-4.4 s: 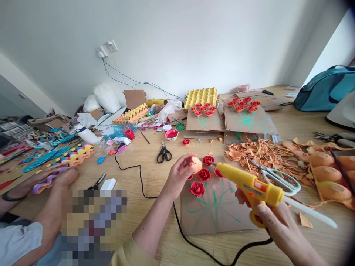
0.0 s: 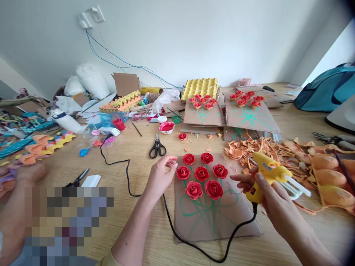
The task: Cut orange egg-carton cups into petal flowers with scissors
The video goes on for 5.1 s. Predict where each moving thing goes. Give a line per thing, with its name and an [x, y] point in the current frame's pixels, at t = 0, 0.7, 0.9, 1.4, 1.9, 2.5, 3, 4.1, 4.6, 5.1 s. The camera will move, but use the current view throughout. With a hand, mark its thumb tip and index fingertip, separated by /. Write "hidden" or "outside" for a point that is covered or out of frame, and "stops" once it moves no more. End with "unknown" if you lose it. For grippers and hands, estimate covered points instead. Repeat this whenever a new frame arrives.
yellow hot glue gun: [267, 173] [257, 172] [255, 172] [256, 171] [258, 170] [261, 171] [263, 171] [258, 173] hidden hidden
left hand: [175, 165]/[177, 161] [169, 171]/[177, 166] [171, 169]/[178, 165] [217, 177]/[220, 168] [221, 173]/[225, 171] [219, 205]/[219, 188] [220, 204]/[220, 188] [172, 189]/[172, 184] [178, 193]/[175, 187] [245, 241]/[237, 210]
right hand: [254, 175]/[236, 176] [245, 175]/[236, 174] [243, 174]/[236, 174] [242, 174]/[237, 176] [244, 175]/[243, 175] [248, 175]/[236, 173] [250, 177]/[236, 174] [246, 178]/[237, 181] unknown

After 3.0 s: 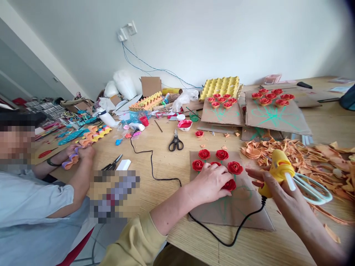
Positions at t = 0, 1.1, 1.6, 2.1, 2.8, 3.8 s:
yellow hot glue gun: [279, 168] [273, 170] hidden hidden [176, 173] [178, 167]
left hand: [232, 195]/[233, 181] [188, 177]/[188, 173] [193, 180]/[190, 176] [251, 222]/[247, 198] [177, 196]/[176, 198] [179, 185]/[184, 182]

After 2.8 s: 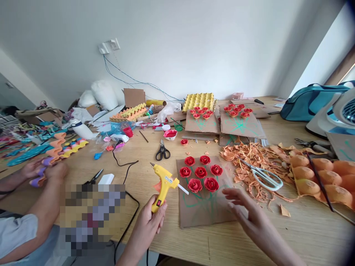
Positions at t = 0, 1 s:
left hand: [168, 202]/[167, 206] [170, 191]/[173, 188]
right hand: [229, 203]/[222, 196] [246, 203]/[237, 200]

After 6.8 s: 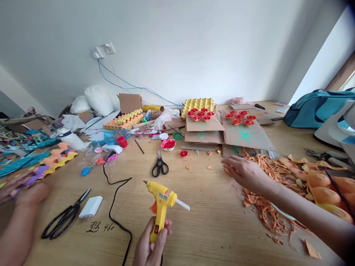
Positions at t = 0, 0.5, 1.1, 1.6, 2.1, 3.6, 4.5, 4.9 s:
yellow hot glue gun: [161, 198] [160, 171] [159, 166] [159, 166] [160, 166] [159, 165] [161, 164] [158, 163]
left hand: [167, 227]/[169, 225] [163, 183]/[160, 192] [161, 173]/[158, 176] [162, 175]/[155, 174] [161, 176]/[155, 175] [160, 182]/[160, 179] [162, 173]/[159, 169] [160, 172]/[155, 169]
right hand: [226, 165]/[222, 165] [231, 202]/[243, 216] [232, 213]/[242, 229] [233, 214]/[241, 230] [233, 213]/[242, 228] [236, 212]/[242, 225] [237, 211]/[243, 225] [240, 208]/[244, 220]

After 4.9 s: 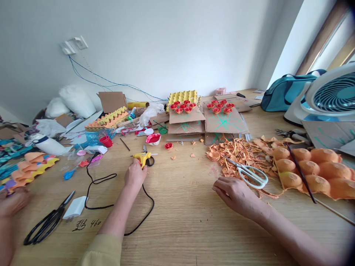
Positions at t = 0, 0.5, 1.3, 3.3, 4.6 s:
white-handled scissors: [248, 172] [246, 169] [247, 167] [261, 184] [261, 184]
orange egg-carton cup: [214, 155] [214, 155] [212, 155] [174, 179] [164, 176]
thin wooden skewer: [336, 213] [336, 213] [336, 213] [245, 221] hidden
left hand: [145, 166]/[140, 163] [174, 172]/[174, 169] [214, 161]/[215, 152] [178, 183]/[176, 174] [168, 178]/[165, 171]
right hand: [215, 186]/[220, 197] [242, 168]/[244, 170] [248, 168]/[251, 170] [274, 233]/[276, 246] unknown

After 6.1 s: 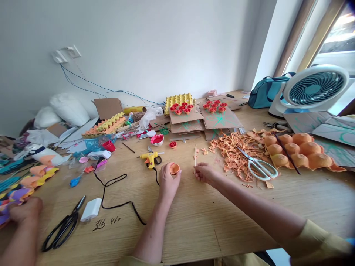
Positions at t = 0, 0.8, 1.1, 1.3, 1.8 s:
thin wooden skewer: hidden [205, 162] [216, 164] [210, 160] [216, 159]

